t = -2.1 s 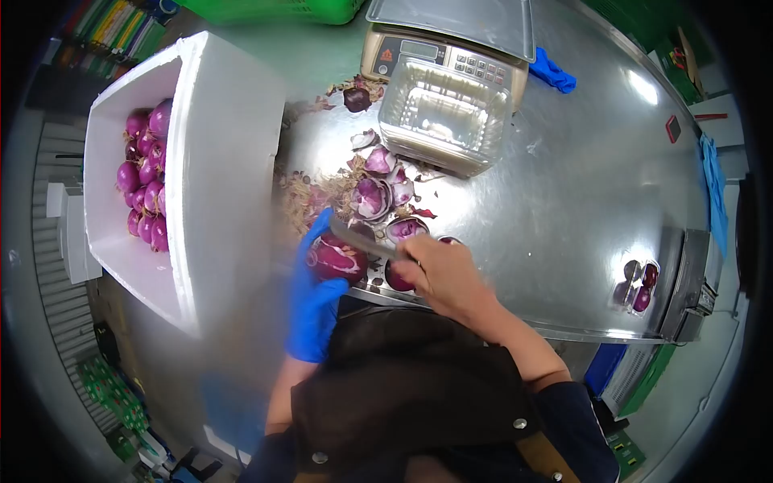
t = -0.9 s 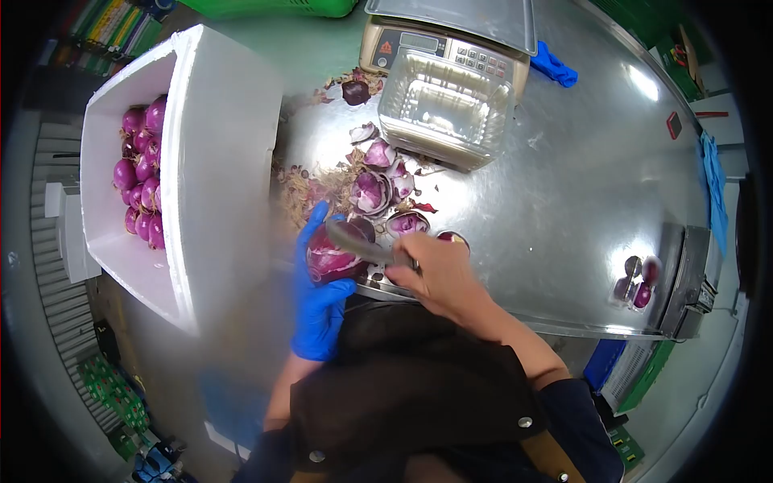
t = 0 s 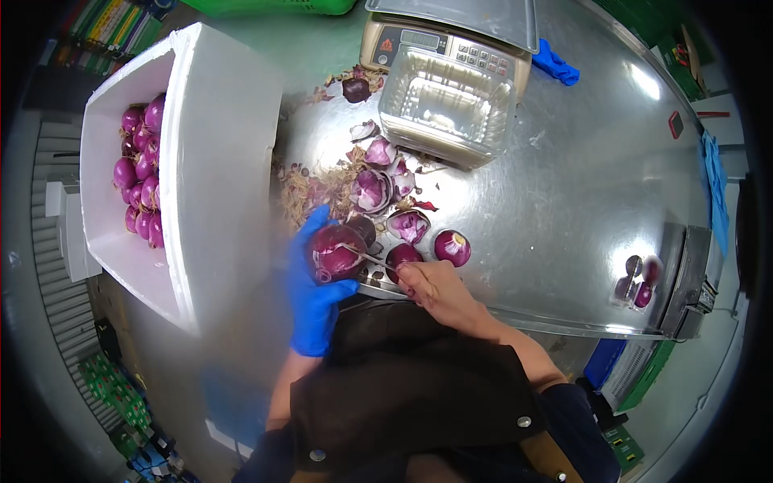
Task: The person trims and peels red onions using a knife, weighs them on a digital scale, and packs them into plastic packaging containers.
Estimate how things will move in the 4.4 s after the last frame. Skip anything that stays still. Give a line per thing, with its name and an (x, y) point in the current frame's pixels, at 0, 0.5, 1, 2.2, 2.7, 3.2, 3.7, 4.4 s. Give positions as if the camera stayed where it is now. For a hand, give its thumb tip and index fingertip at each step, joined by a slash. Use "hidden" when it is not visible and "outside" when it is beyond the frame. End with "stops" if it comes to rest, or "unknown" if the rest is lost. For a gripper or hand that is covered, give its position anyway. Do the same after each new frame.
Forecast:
curved metal knife: (374, 260) (368, 277) (378, 262) (344, 255) (381, 187) (371, 232) (382, 265) (392, 276)
dark red onion: (336, 252) (331, 259) (336, 266) (352, 268) (349, 266) (348, 267) (336, 262) (340, 269)
left hand: (356, 286)/(319, 217) (346, 290)/(317, 223) (362, 300)/(326, 233) (374, 287)/(348, 235) (353, 290)/(336, 221) (361, 291)/(346, 231) (339, 283)/(336, 230) (346, 293)/(346, 233)
right hand: (396, 270)/(405, 294) (388, 291)/(418, 282) (396, 264)/(413, 288) (374, 263)/(375, 247) (395, 211)/(404, 197) (377, 259)/(382, 235) (398, 284)/(424, 265) (413, 288)/(449, 263)

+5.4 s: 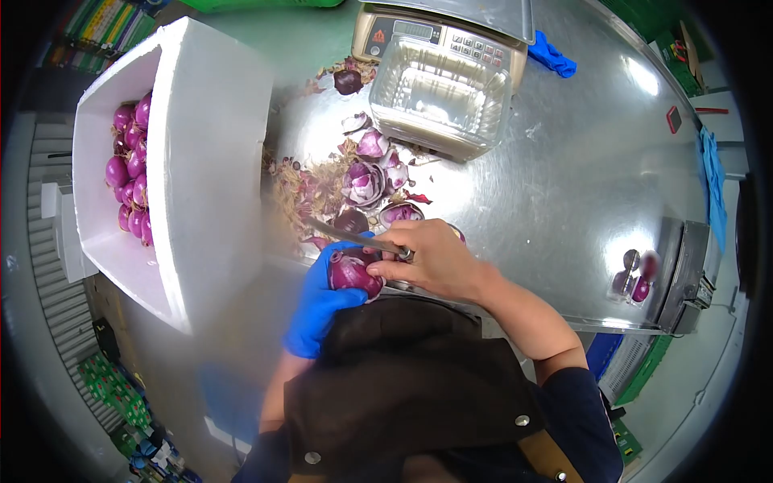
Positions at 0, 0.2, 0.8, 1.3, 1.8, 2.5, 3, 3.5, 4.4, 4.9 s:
curved metal knife: (360, 239) (350, 258) (348, 254) (348, 225) (383, 166) (345, 241) (331, 283) (393, 193) (374, 179) (361, 228)
dark red onion: (355, 272) (360, 276) (358, 268) (358, 273) (293, 261) (344, 263) (345, 265) (348, 275) (325, 275) (349, 265)
left hand: (364, 298)/(360, 243) (370, 298)/(367, 241) (372, 289)/(360, 238) (371, 299)/(359, 243) (301, 295)/(275, 218) (372, 284)/(344, 219) (373, 289)/(351, 237) (368, 303)/(348, 231) (327, 277)/(321, 222) (367, 288)/(339, 226)
right hand: (375, 278)/(374, 247) (386, 267)/(382, 247) (385, 266)/(381, 250) (373, 258)/(380, 247) (389, 207)/(399, 204) (358, 273)/(351, 242) (372, 279)/(373, 261) (393, 217)/(399, 212) (399, 209)/(399, 190) (384, 243)/(368, 229)

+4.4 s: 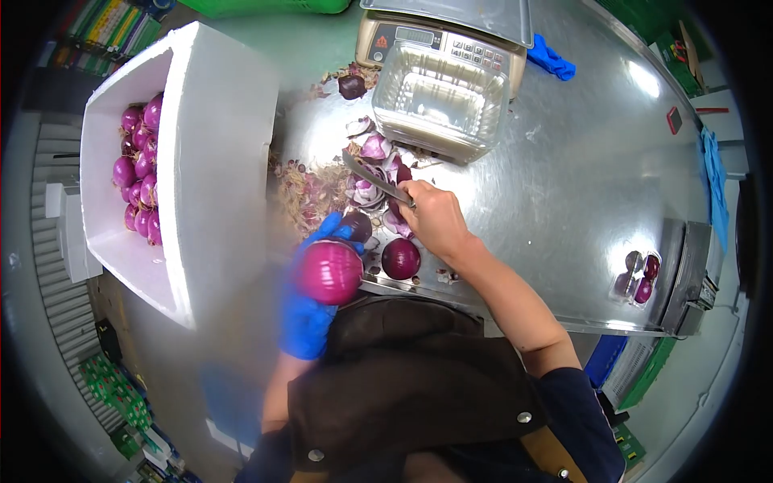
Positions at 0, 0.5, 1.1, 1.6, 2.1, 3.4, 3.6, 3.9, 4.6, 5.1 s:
curved metal knife: (377, 180) (364, 226) (347, 283) (347, 243) (411, 189) (357, 201) (416, 203) (382, 256) (393, 224) (418, 214)
dark red onion: (329, 270) (353, 262) (358, 273) (357, 271) (333, 270) (374, 276) (362, 262) (341, 248) (347, 251) (323, 252)
left hand: (331, 271)/(325, 220) (370, 285)/(342, 225) (376, 297)/(358, 243) (376, 295)/(359, 239) (343, 295)/(323, 221) (394, 302)/(371, 234) (382, 300)/(358, 215) (363, 279)/(327, 207) (368, 287)/(331, 207) (291, 253)/(333, 213)
right hand: (401, 210)/(402, 191) (386, 241)/(371, 226) (387, 279)/(369, 261) (380, 255)/(382, 238) (397, 201)/(404, 192) (366, 218)/(374, 191) (389, 208)/(397, 186) (400, 279)/(426, 261) (400, 254)/(405, 234) (393, 212)/(400, 208)

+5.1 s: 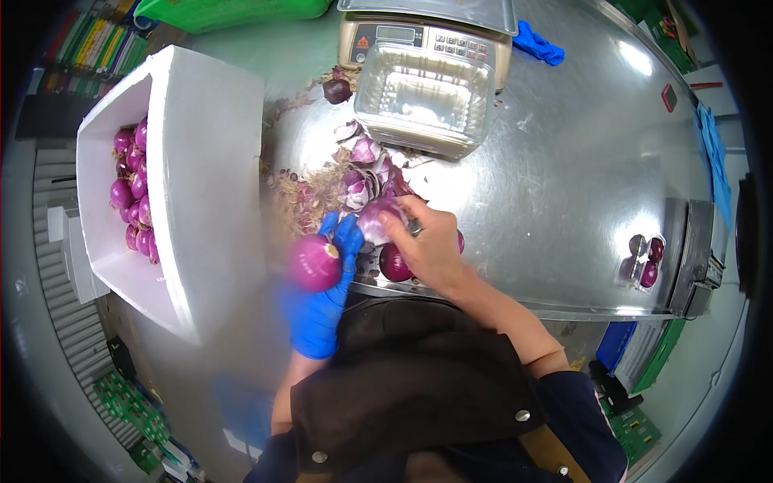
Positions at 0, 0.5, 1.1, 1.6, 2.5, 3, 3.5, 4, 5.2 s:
curved metal knife: (408, 217) (347, 235) (370, 273) (486, 271) (381, 256) (376, 253) (534, 145) outside (533, 130)
dark red onion: (315, 263) (322, 263) (334, 233) (328, 109) outside stops
peeled red onion: (395, 262) (395, 262) (395, 262) (395, 262) (399, 251) (394, 256) (475, 166) outside (474, 4)
left hand: (285, 266)/(325, 221) (368, 265)/(343, 234) (321, 248)/(318, 218) (340, 107)/(314, 74) outside (316, 30)/(311, 20) (318, 40)/(316, 24) outside (405, 139)/(415, 114)
right hand: (382, 217)/(390, 212) (349, 274)/(345, 237) (358, 292)/(361, 272) (467, 258)/(470, 254) (397, 274)/(405, 244) (389, 282)/(402, 239) (483, 192)/(492, 130) outside (513, 155)/(512, 151)

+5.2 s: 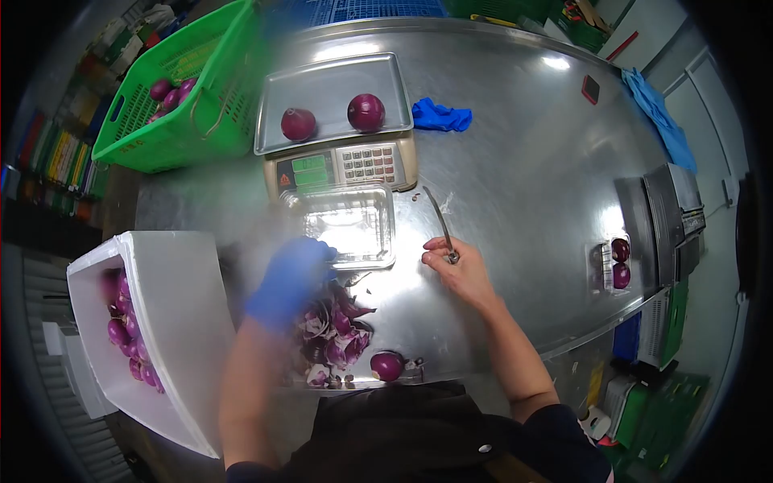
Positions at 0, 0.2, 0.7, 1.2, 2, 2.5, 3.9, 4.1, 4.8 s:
curved metal knife: (441, 225) (461, 222) (529, 236) (481, 215) (304, 152) (393, 331) (333, 415) (310, 395) (300, 409)
dark red onion: (298, 123) (298, 123) (298, 123) (298, 123) (291, 177) (382, 331) (387, 334) stops
large purple onion: hidden hidden hidden hidden hidden hidden (142, 381) (170, 355) (159, 337)
clear plastic tray: (338, 227) (341, 227) (475, 235) (466, 266) stops
left hand: (330, 275)/(332, 252) (327, 276)/(332, 251) (350, 292)/(348, 248) (316, 352)/(299, 320) (317, 407)/(301, 378) (383, 382)/(372, 348) (143, 392)/(130, 374) (166, 355)/(168, 335) (173, 362)/(168, 336)
right hand: (426, 257)/(428, 249) (432, 254)/(433, 242) (514, 258)/(516, 246) (413, 201)/(430, 161) (282, 210)/(285, 150) (374, 348)/(385, 312) (336, 427)/(331, 415) (318, 422)/(317, 410) (309, 413)/(310, 401)

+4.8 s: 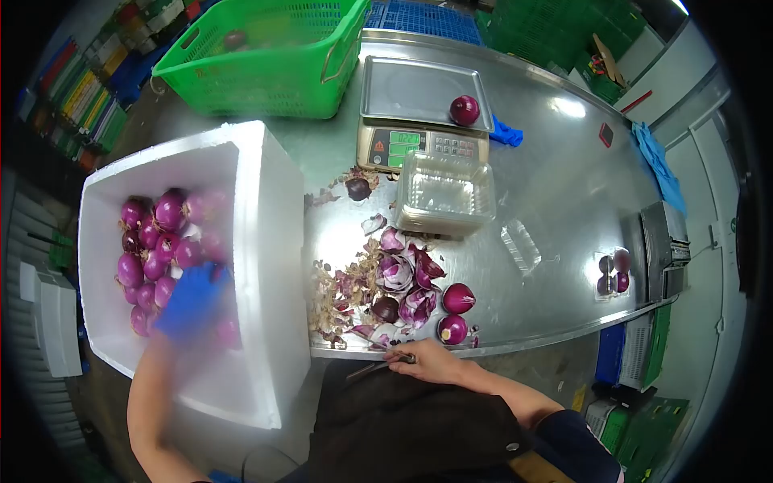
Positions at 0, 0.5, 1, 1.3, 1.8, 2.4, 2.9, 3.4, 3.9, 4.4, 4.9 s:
curved metal knife: (377, 366) (411, 325) (390, 364) (397, 366) (397, 348) (407, 369) (408, 336) (416, 372) (407, 353) (461, 313) (518, 228)
large purple onion: (213, 270) (193, 324) (373, 366) (388, 368) (370, 369) (383, 372) (394, 390) (381, 355) (392, 359) (395, 321) (427, 109)
left hand: (219, 307)/(226, 272) (217, 351)/(164, 288) (382, 407)/(357, 330) (401, 407)/(375, 330) (389, 394)/(354, 338) (401, 405)/(363, 336) (372, 369)/(396, 354) (346, 354)/(384, 336) (353, 361)/(392, 341) (388, 327)/(364, 292) (441, 120)/(413, 90)
right hand: (392, 367)/(387, 357) (408, 317)/(407, 312) (417, 370)/(430, 341) (424, 369)/(437, 342) (413, 355)/(428, 344) (429, 370)/(440, 344) (426, 343)/(433, 334) (436, 373)/(452, 342) (428, 356)/(444, 334) (443, 320)/(448, 320) (504, 241)/(497, 246)

